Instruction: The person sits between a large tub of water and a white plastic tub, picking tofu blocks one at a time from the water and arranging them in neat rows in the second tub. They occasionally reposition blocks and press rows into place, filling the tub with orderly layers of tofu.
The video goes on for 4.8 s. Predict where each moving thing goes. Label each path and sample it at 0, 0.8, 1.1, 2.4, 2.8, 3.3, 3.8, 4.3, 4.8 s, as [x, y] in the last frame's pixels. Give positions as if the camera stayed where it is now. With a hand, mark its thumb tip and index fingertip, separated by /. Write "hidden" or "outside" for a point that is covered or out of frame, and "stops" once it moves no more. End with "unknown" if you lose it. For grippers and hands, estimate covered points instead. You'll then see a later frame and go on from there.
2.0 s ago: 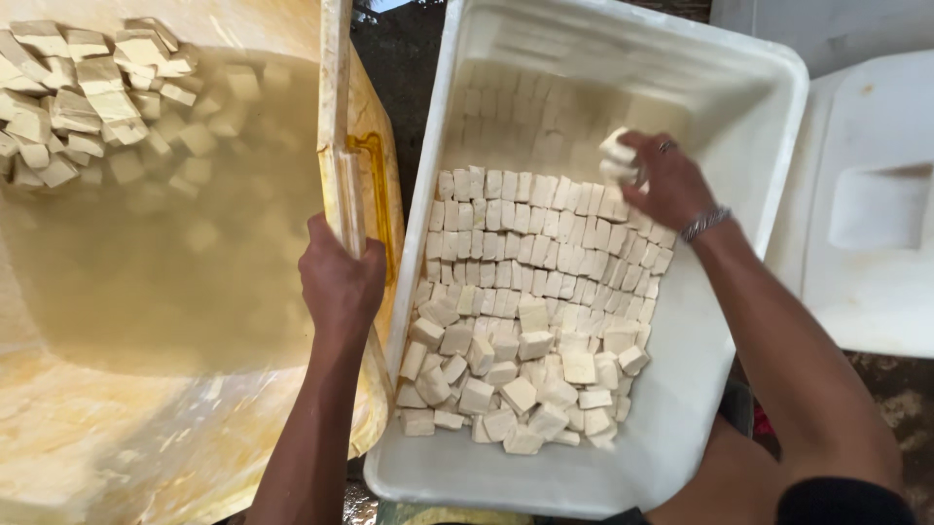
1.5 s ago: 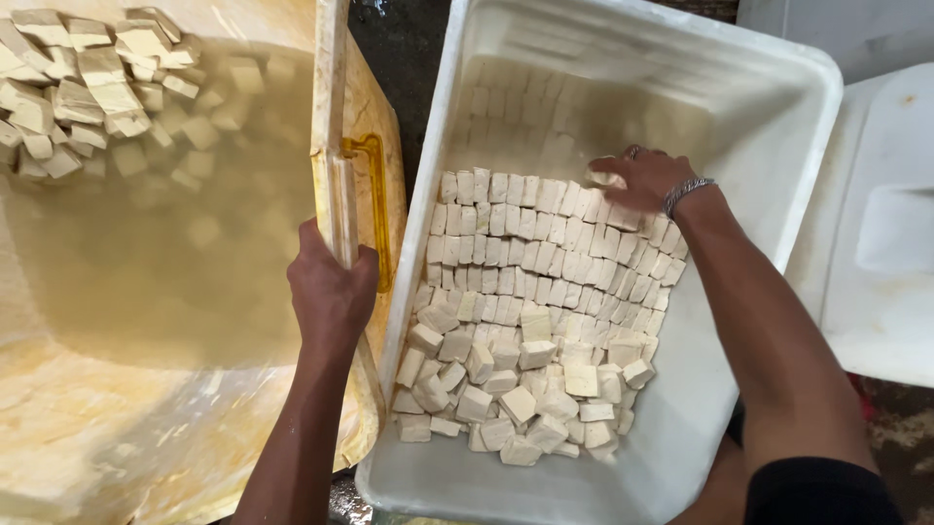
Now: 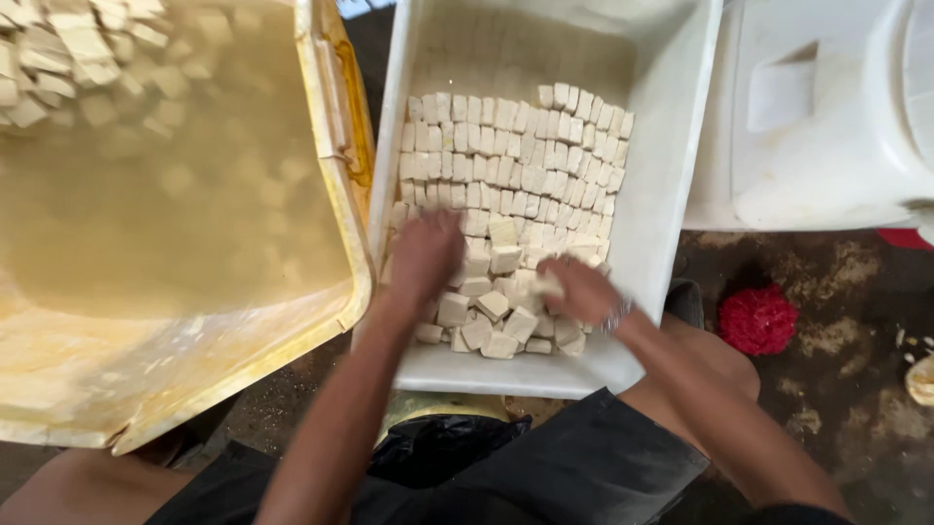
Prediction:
stack of white tofu blocks: [547, 286] [565, 283] [522, 292] [491, 273] [491, 278] [491, 277] [504, 263] [496, 246] [546, 155]
left hand: [455, 224]/[446, 225] [424, 298]/[425, 277] [442, 317]/[432, 289] [434, 288]/[420, 269] [438, 291]/[424, 269] [447, 290]/[432, 272] [455, 279]/[457, 259] [458, 243]/[487, 247] [446, 153]/[435, 117]
right hand: [543, 298]/[541, 272] [552, 290]/[557, 267] [515, 302]/[515, 272] [481, 286]/[497, 256] [491, 289]/[496, 254] [496, 300]/[500, 254] [495, 284]/[522, 240] [486, 265]/[520, 223] [522, 190]/[564, 137]

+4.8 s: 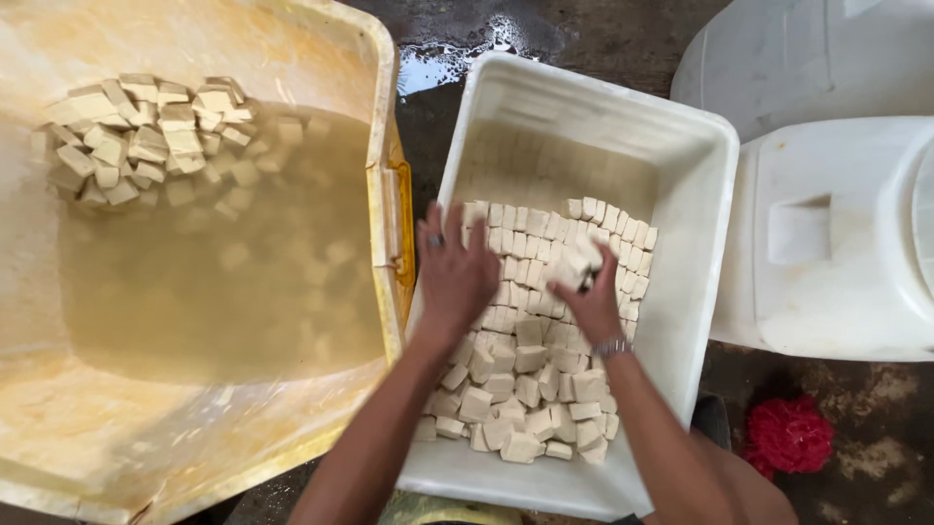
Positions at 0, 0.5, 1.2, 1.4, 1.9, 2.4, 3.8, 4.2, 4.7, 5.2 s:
stack of white tofu blocks: [575, 264] [528, 190] [524, 200] [524, 218] [547, 203] stops
stack of white tofu blocks: hidden hidden hidden hidden hidden [563, 344] hidden [544, 329] [533, 331] [560, 320]
left hand: [482, 255]/[474, 224] [440, 253]/[450, 202] [446, 250]/[457, 200] [446, 250]/[459, 198] [444, 243]/[455, 189] [442, 239]/[454, 185] [489, 327]/[486, 299] [463, 372]/[464, 363] [478, 381]/[475, 364] [473, 412]/[486, 391]
right hand: [549, 288]/[592, 242] [537, 220]/[519, 191] [517, 208]/[522, 194] [512, 215]/[521, 208] [536, 383]/[532, 363] [546, 348]/[568, 338] [478, 371]/[471, 339] [534, 336]/[552, 311] [523, 343]/[535, 320] [548, 333]/[568, 304]

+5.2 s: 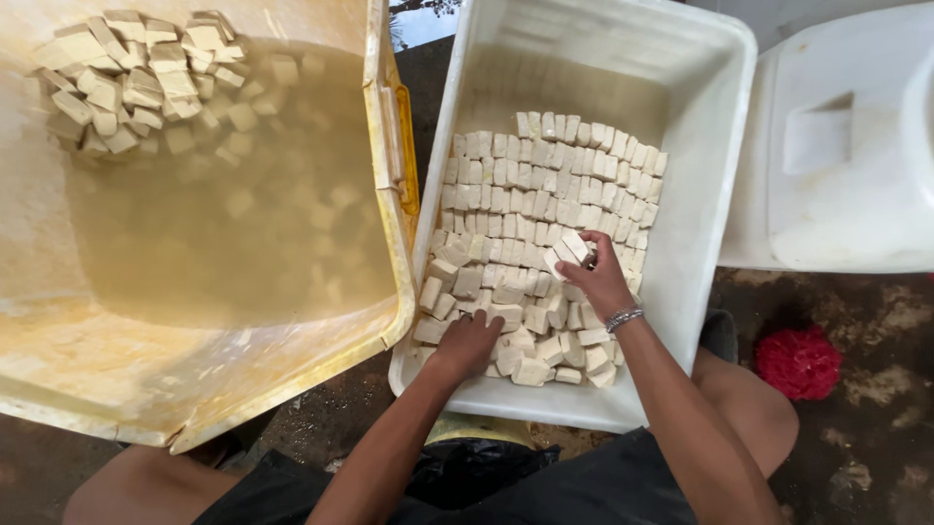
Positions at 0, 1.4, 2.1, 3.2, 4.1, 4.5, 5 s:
stack of white tofu blocks: [568, 254] [538, 322] [547, 273] [479, 110] [470, 139] [493, 120] [493, 120]
left hand: [484, 347]/[495, 328] [501, 276]/[542, 297] [518, 250]/[545, 283] [459, 185]/[435, 137] [459, 182]/[432, 136] [472, 185]/[474, 140] [571, 158]/[560, 155]
right hand: [556, 266]/[576, 238] [535, 345]/[549, 285] [542, 308]/[567, 245] [502, 148]/[469, 125] [463, 152]/[474, 141] [585, 141]/[582, 126] [572, 173]/[576, 161]

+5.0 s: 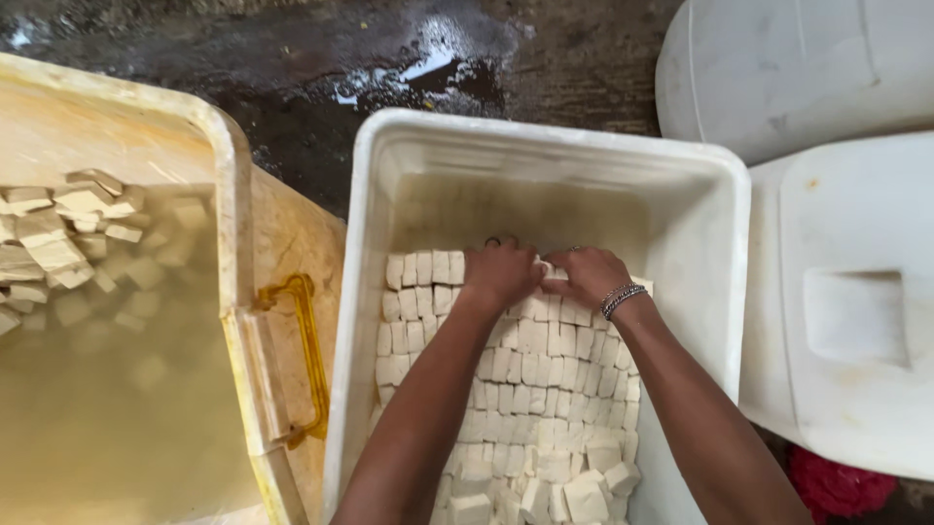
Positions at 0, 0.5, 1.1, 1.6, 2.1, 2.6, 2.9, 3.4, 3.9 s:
stack of white tofu blocks: hidden hidden hidden hidden hidden [595, 437] [580, 443] [580, 450] [590, 455]
left hand: [540, 269]/[528, 261] [525, 282]/[514, 263] [511, 299]/[504, 268] [484, 407]/[481, 389] [529, 462]/[513, 445] [439, 471]/[428, 446] [452, 475]/[444, 445] [496, 469]/[483, 441] [494, 490]/[478, 444]
right hand: [544, 282]/[549, 263] [535, 281]/[541, 264] [524, 318]/[531, 270] [592, 423]/[586, 408] [610, 429]/[607, 418] [579, 442]/[601, 424] [563, 451]/[587, 423] [565, 460]/[584, 430] [570, 477]/[593, 437]

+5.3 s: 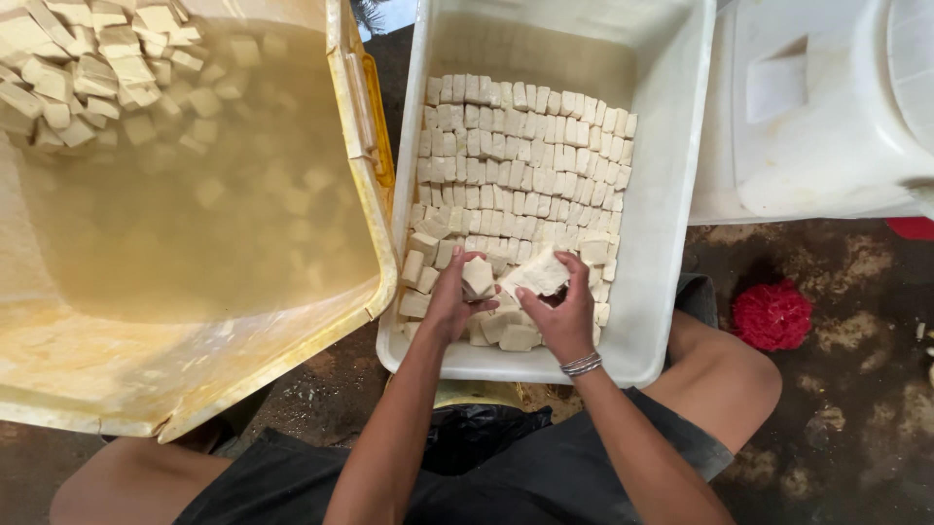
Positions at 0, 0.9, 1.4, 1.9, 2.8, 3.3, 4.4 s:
stack of white tofu blocks: [536, 277] [545, 252] [542, 244] [580, 167] [589, 94] [579, 96] [595, 118]
left hand: [457, 247]/[486, 256] [492, 264]/[500, 237] [482, 243]/[505, 239] [459, 135]/[434, 99] [437, 153]/[417, 103] stops
right hand: [519, 292]/[555, 256] [519, 265]/[571, 235] [517, 272]/[569, 231] [567, 183]/[609, 149] [584, 118]/[582, 93] [565, 114]/[570, 107] [618, 120]/[604, 113]

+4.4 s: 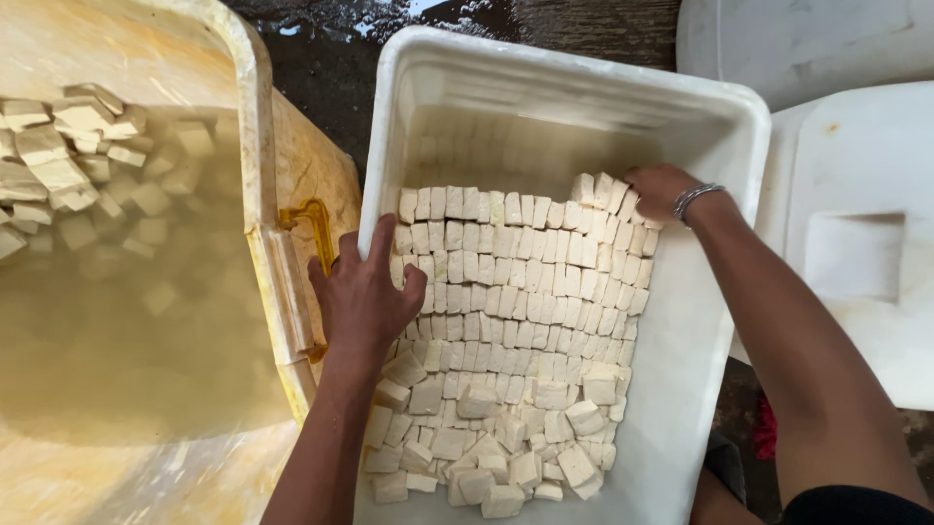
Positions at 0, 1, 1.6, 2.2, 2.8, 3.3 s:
stack of white tofu blocks: [610, 195] [631, 210] [621, 195] stops
stack of white tofu blocks: hidden hidden hidden [588, 372] [581, 373] [572, 407]
white tofu block: hidden hidden hidden hidden [472, 422] [506, 442]
left hand: [407, 270]/[387, 216] [415, 268]/[394, 213] [444, 318]/[449, 289] [500, 461]/[488, 416] [479, 431]/[463, 416] [511, 468]/[511, 446]
right hand: [637, 196]/[622, 182] [576, 182]/[584, 189] [600, 382]/[592, 355] [578, 381]/[596, 362] [568, 383]/[590, 357] [570, 428]/[580, 392]

